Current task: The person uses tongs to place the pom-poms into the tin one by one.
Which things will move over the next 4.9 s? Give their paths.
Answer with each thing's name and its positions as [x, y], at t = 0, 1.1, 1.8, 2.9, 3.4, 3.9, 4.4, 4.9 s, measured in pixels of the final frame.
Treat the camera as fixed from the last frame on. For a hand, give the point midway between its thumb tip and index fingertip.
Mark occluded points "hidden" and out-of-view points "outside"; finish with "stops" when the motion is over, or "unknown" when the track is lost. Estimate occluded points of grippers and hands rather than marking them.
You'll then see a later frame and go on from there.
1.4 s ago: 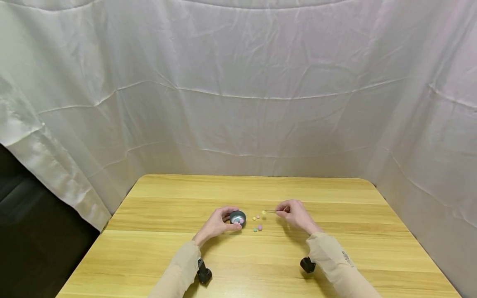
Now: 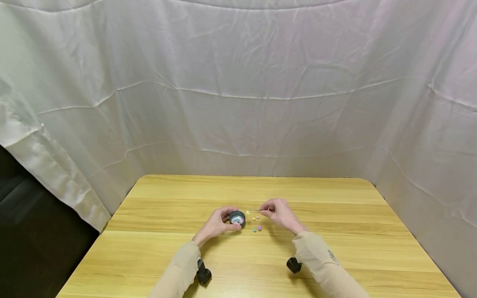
small metal tongs: [259, 211] [252, 213] [251, 213] [267, 214] stops
large yellow pom-pom: [248, 212] [241, 215] stops
right hand: [262, 212] [255, 214] [254, 214] [271, 216] stops

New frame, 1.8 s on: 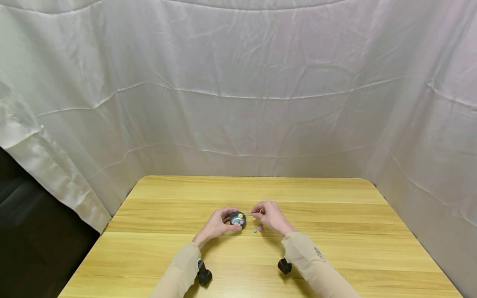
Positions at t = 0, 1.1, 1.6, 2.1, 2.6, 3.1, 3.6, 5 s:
small metal tongs: [251, 214] [267, 215] [267, 216] [267, 216] [267, 215] [266, 215] [264, 214] [254, 216]
small pale pink pom-pom: [258, 218] [258, 218] [258, 218] [258, 218] [258, 218] [257, 216] [255, 215] [244, 217]
right hand: [254, 215] [271, 216] [270, 217] [270, 217] [270, 217] [269, 216] [266, 215] [257, 217]

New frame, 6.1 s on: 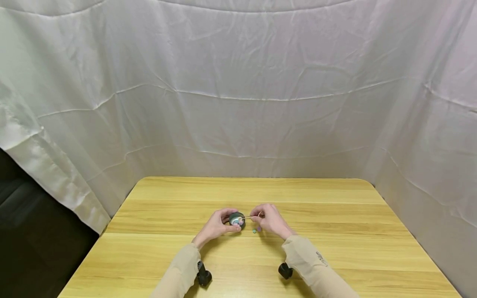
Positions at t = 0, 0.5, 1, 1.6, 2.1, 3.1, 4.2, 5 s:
small metal tongs: [250, 217] [251, 218] [256, 217] [262, 218] [263, 219] [263, 219] [259, 215] [254, 215]
small yellow pom-pom: [253, 220] [253, 220] [253, 220] [253, 220] [253, 220] [254, 220] [250, 215] [244, 215]
right hand: [252, 218] [252, 219] [258, 218] [265, 219] [266, 220] [266, 220] [263, 216] [258, 216]

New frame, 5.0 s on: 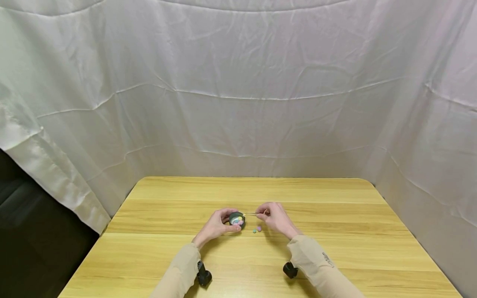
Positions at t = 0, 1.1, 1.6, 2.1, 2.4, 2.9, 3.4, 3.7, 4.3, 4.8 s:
small metal tongs: [254, 214] [251, 215] [251, 216] [253, 216] [254, 215] [255, 215] [268, 218] [270, 224] stops
right hand: [258, 215] [253, 216] [254, 216] [256, 217] [257, 216] [258, 216] [271, 220] [273, 225] stops

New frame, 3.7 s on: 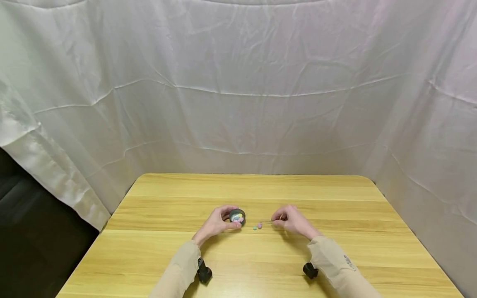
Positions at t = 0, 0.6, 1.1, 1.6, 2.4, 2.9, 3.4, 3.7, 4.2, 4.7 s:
small metal tongs: [271, 221] [270, 223] [270, 222] [269, 222] [266, 217] [263, 215] [257, 214] [254, 213] [252, 212] [250, 211]
large pink pom-pom: [260, 226] [260, 226] [260, 225] [259, 224] [256, 219] [252, 216] [247, 214] [244, 214] [241, 214] [239, 217]
right hand: [274, 222] [273, 225] [273, 223] [273, 222] [270, 218] [266, 216] [260, 214] [258, 214] [254, 212] [252, 212]

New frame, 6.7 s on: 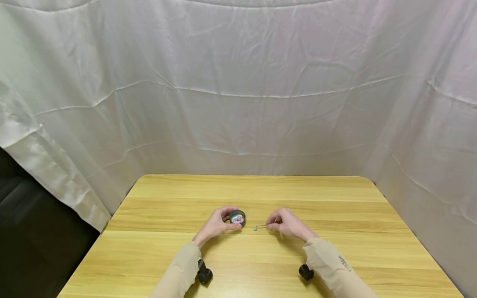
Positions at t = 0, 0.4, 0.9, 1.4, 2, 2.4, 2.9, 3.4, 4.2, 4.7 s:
small metal tongs: [265, 225] [265, 226] [265, 226] [264, 226] [264, 223] [264, 222] [263, 219] [261, 215] [254, 212] [251, 211]
small green pom-pom: [255, 229] [255, 229] [255, 229] [255, 228] [255, 227] [255, 225] [254, 222] [251, 217] [244, 213] [240, 213]
right hand: [269, 226] [268, 227] [268, 227] [268, 226] [267, 224] [267, 223] [267, 220] [264, 216] [257, 213] [253, 212]

